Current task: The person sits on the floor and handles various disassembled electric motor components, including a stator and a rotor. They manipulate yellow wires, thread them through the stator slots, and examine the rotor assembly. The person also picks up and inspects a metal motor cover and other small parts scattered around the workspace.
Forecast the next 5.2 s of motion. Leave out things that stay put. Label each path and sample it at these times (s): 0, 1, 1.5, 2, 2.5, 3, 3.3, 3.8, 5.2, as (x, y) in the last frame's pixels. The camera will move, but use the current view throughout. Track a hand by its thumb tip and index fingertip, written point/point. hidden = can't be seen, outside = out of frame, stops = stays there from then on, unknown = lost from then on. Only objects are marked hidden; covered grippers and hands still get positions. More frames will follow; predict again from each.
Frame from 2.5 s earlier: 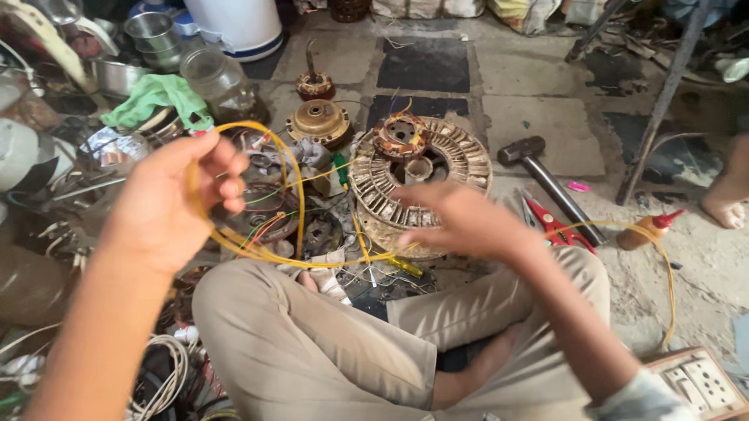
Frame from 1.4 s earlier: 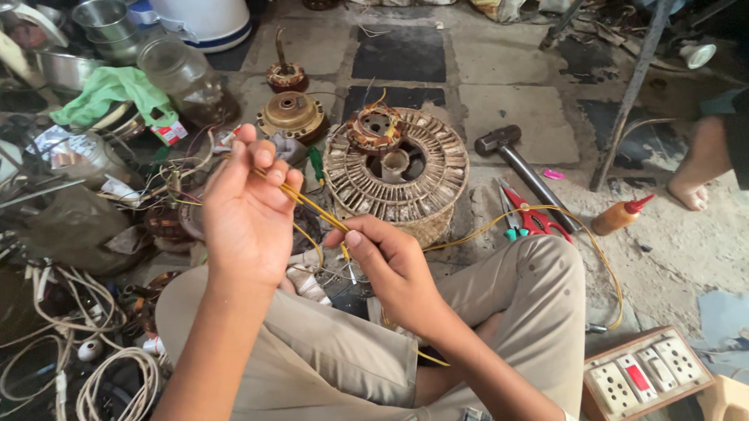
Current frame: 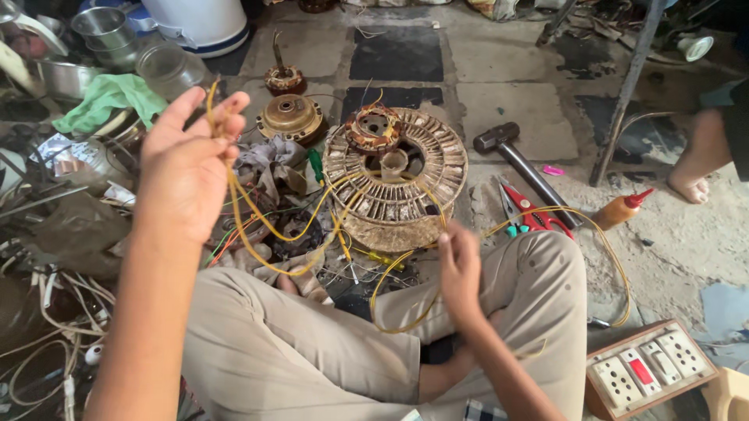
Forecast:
yellow test lead wire: (281, 240) (385, 231) (393, 287) (395, 288) (407, 284) (411, 290) (407, 292) (422, 269) (426, 272)
black plug: hidden hidden hidden hidden outside (711, 355) (698, 343) (685, 342) (685, 342)
left hand: (222, 137)/(205, 86) (372, 230)/(385, 215) (327, 227)/(338, 227) (319, 225)/(325, 230) (314, 228)/(324, 233) (320, 227)/(329, 233) (323, 231)/(330, 236) (365, 250)/(371, 248) (374, 246)/(380, 248)
right hand: (448, 235)/(453, 227) (381, 245)/(374, 243) (570, 232)/(561, 227) (600, 292)/(600, 291) (736, 336)/outside (697, 368)/(701, 352) (683, 354)/(698, 326) (404, 292)/(413, 272) (448, 251)/(443, 247)

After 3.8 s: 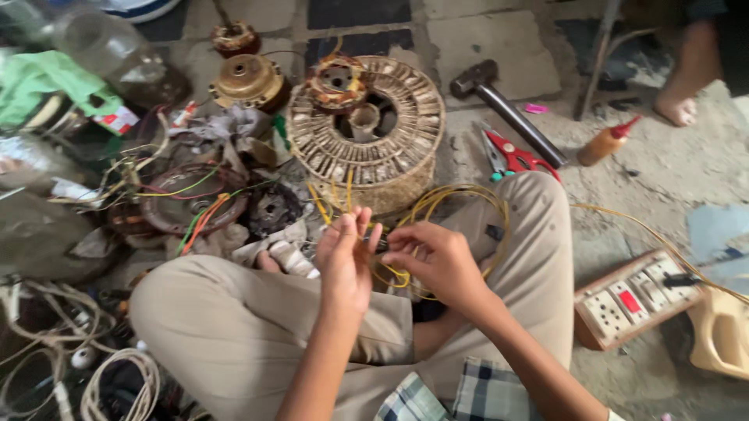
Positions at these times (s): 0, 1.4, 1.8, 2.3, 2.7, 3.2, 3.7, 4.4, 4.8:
yellow test lead wire: (410, 234) (414, 237) (426, 214) (409, 179) (407, 156) (411, 151) (414, 151) (416, 139) (416, 139)
left hand: (348, 220)/(354, 217) (356, 216)/(363, 217) (299, 124)/(301, 127) (263, 31)/(262, 38) (273, 35)/(269, 41) (287, 39)/(283, 43) stops
right hand: (393, 260)/(400, 238) (435, 212)/(429, 208) (490, 105)/(484, 98) (427, 34)/(425, 31) (404, 41)/(404, 36) (393, 50)/(392, 46) (406, 48)/(406, 45) (395, 40)/(394, 33) (398, 30)/(397, 23)

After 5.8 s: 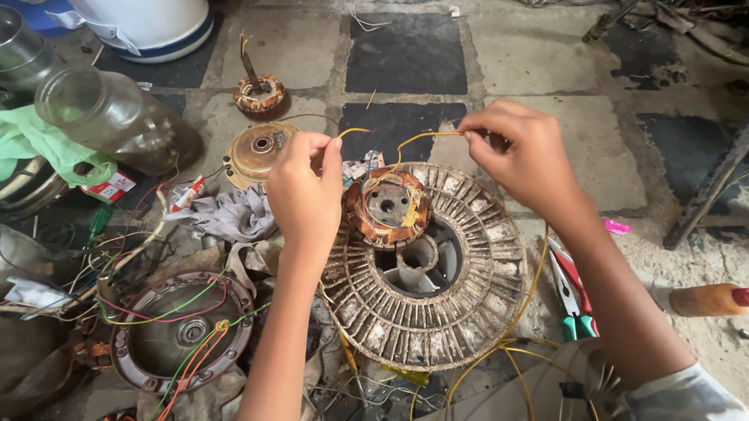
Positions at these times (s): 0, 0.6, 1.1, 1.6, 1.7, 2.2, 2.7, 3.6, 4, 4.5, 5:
left hand: (336, 142)/(327, 148) (356, 142)/(346, 147) (340, 137)/(332, 144) (330, 139)/(322, 143) (343, 141)/(335, 144) (340, 140)/(334, 145) (358, 156)/(350, 159) (359, 158)/(353, 161) (356, 156)/(350, 159) (354, 154)/(347, 157) (340, 143)/(333, 145)
right hand: (469, 137)/(465, 129) (469, 135)/(466, 126) (468, 135)/(465, 127) (466, 136)/(465, 129) (467, 137)/(464, 129) (469, 139)/(467, 131) (469, 140)/(466, 130) (474, 141)/(469, 131) (477, 143)/(472, 133) (490, 143)/(487, 140) (476, 161)/(474, 150)

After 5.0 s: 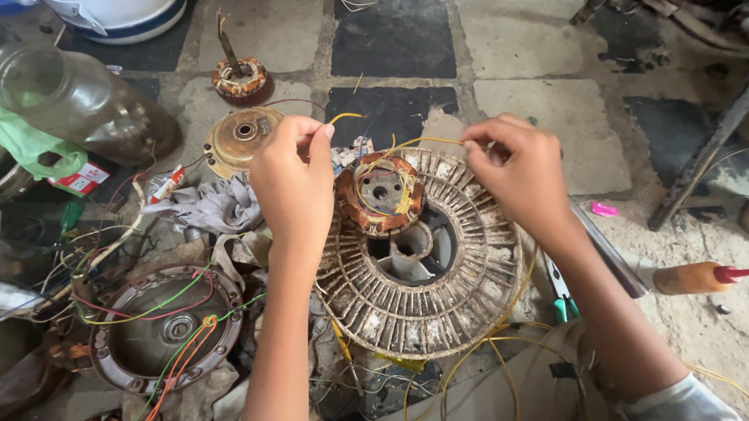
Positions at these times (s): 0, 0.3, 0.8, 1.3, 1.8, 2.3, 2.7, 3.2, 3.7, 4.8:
yellow test lead wire: (487, 338) (487, 338) (487, 339) (489, 341) (489, 343) (488, 346) (483, 376) outside outside outside
left hand: (325, 128)/(318, 131) (325, 124)/(317, 128) (333, 123)/(325, 127) (335, 123)/(327, 128) (327, 118)/(319, 123) (306, 116)/(298, 126) (244, 147)/(233, 160) (237, 336)/(259, 316) outside/(397, 410) (356, 420)/(360, 408)
right hand: (470, 147)/(468, 135) (457, 149)/(455, 139) (464, 146)/(463, 139) (458, 150)/(457, 142) (455, 150)/(454, 142) (475, 149)/(473, 141) (551, 181)/(546, 174) (565, 338)/(563, 338) outside outside

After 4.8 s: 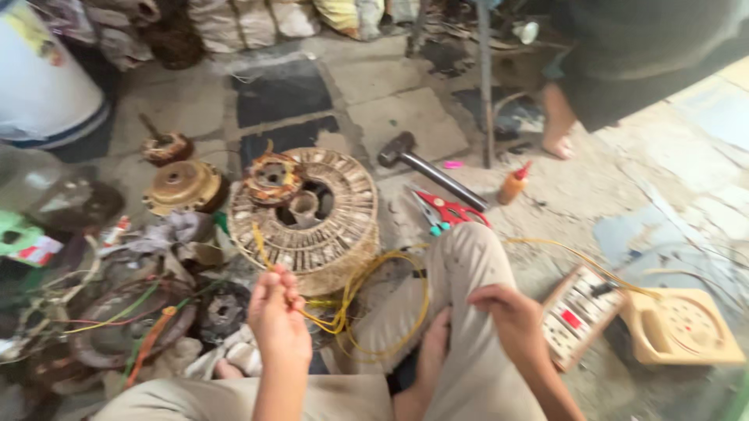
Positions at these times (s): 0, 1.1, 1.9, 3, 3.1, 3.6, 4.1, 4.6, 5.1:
yellow test lead wire: (345, 310) (337, 312) (322, 322) (322, 315) (325, 307) (324, 307) (324, 310) (328, 304) (331, 303)
black plug: (603, 289) (627, 275) hidden hidden hidden hidden hidden hidden hidden
left hand: (277, 277)/(279, 271) (249, 278)/(253, 269) (243, 293)/(252, 284) (238, 292)/(246, 282) (238, 291)/(246, 281) (240, 290)/(248, 280) (240, 292)/(248, 281) (250, 289)/(258, 278) (251, 291)/(258, 281)
right hand: (493, 310)/(477, 300) (602, 274)/(612, 273) (317, 392)/(309, 367) (302, 400)/(299, 394) (306, 390)/(301, 383) (334, 302)/(328, 295) (268, 219)/(284, 151) (269, 214)/(282, 153) (272, 214)/(273, 175)

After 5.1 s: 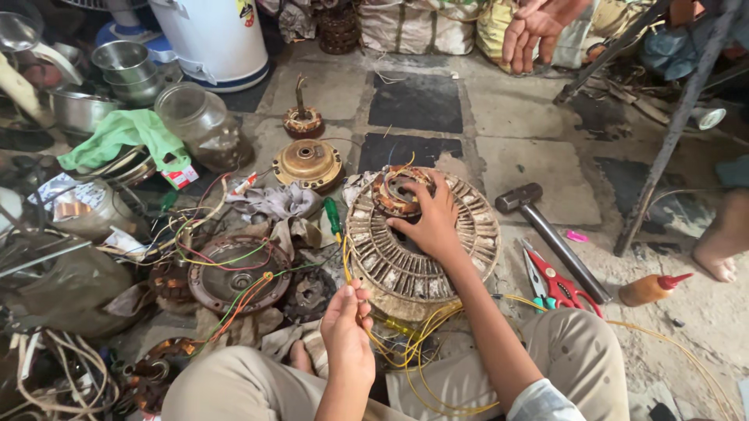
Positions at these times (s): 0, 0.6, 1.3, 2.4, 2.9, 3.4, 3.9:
small copper-wound stator: (401, 191) (403, 189) (403, 188) (401, 189) (400, 190) (400, 189) (426, 179)
right hand: (390, 225)/(406, 188) (392, 224)/(406, 188) (387, 221)/(407, 188) (380, 214)/(403, 187) (378, 215)/(405, 192) (379, 215)/(405, 194) (409, 196)/(431, 181)

